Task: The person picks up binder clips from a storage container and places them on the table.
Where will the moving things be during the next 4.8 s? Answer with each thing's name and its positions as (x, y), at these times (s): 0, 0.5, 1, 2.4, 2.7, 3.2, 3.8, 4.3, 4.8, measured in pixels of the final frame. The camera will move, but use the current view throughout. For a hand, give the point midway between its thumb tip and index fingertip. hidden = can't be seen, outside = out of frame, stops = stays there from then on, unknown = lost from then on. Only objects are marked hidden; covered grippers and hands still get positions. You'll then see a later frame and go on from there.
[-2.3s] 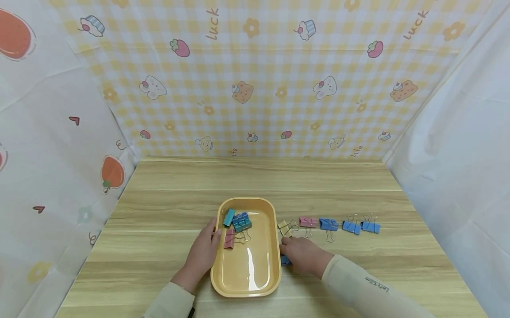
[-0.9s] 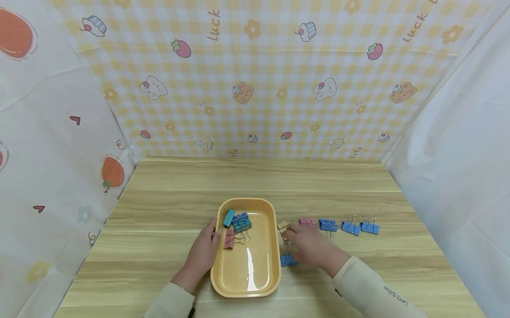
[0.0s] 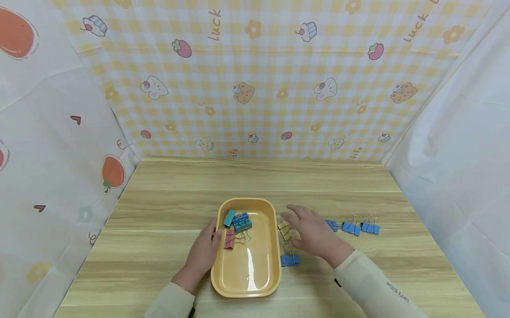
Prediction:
right hand: (284, 228) (280, 223) (267, 224) (234, 241) (233, 243) (230, 246) (228, 247) stops

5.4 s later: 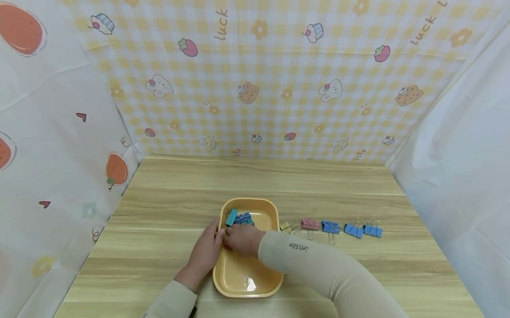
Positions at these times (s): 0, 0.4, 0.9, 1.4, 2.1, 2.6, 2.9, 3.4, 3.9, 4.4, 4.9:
pink binder clip: hidden hidden hidden hidden hidden (234, 250) (235, 248) (235, 242) (241, 236) (248, 230) (258, 225)
right hand: (226, 247) (227, 248) (225, 248) (225, 250) (228, 254) (230, 252) (230, 248) (231, 243) (237, 238) (245, 234) (254, 228)

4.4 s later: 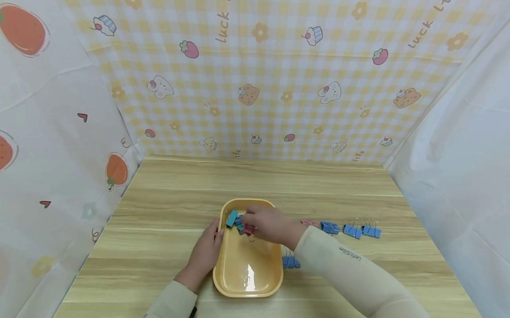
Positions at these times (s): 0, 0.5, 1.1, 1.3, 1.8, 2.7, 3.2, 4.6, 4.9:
pink binder clip: (249, 230) (258, 225) (271, 225) (276, 225) (285, 227) (296, 229) (300, 232) (306, 246) (307, 248)
right hand: (245, 235) (254, 228) (269, 230) (274, 230) (283, 231) (294, 235) (300, 238) (307, 251) (307, 254)

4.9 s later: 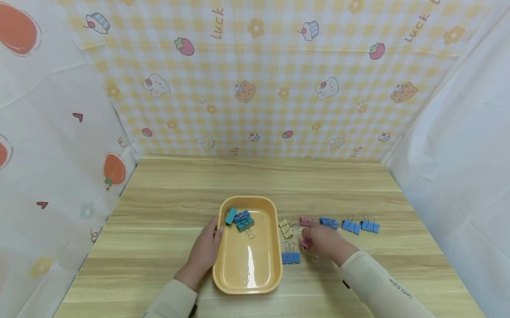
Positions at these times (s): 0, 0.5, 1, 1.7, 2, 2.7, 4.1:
right hand: (307, 250) (307, 252) (308, 252) (307, 252) (307, 252) (305, 251) (298, 233)

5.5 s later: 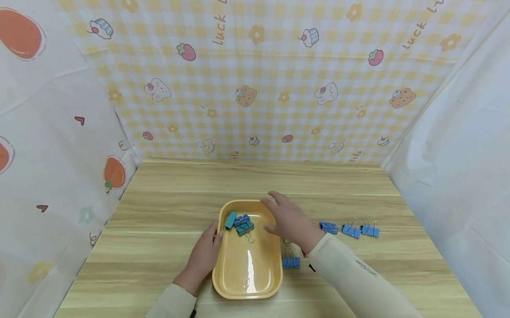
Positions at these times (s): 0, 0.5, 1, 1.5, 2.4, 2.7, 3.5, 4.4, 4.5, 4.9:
right hand: (260, 215) (248, 218) (241, 222) (238, 224) (236, 226) (236, 227) (237, 235) (238, 230) (239, 230) (242, 233)

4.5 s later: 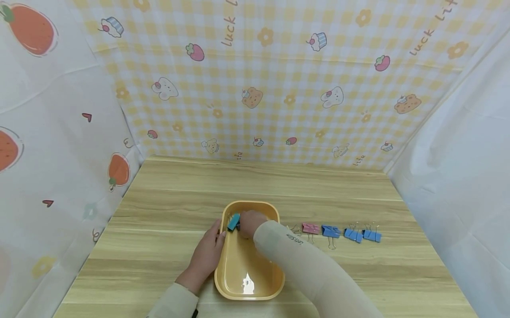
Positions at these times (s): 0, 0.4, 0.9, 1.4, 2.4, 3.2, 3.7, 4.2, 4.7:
teal binder clip: hidden hidden hidden hidden hidden (264, 220) (273, 217) (285, 217) (294, 218)
right hand: (241, 231) (245, 233) (247, 233) (250, 235) (249, 231) (263, 225) (271, 223) (282, 223) (292, 222)

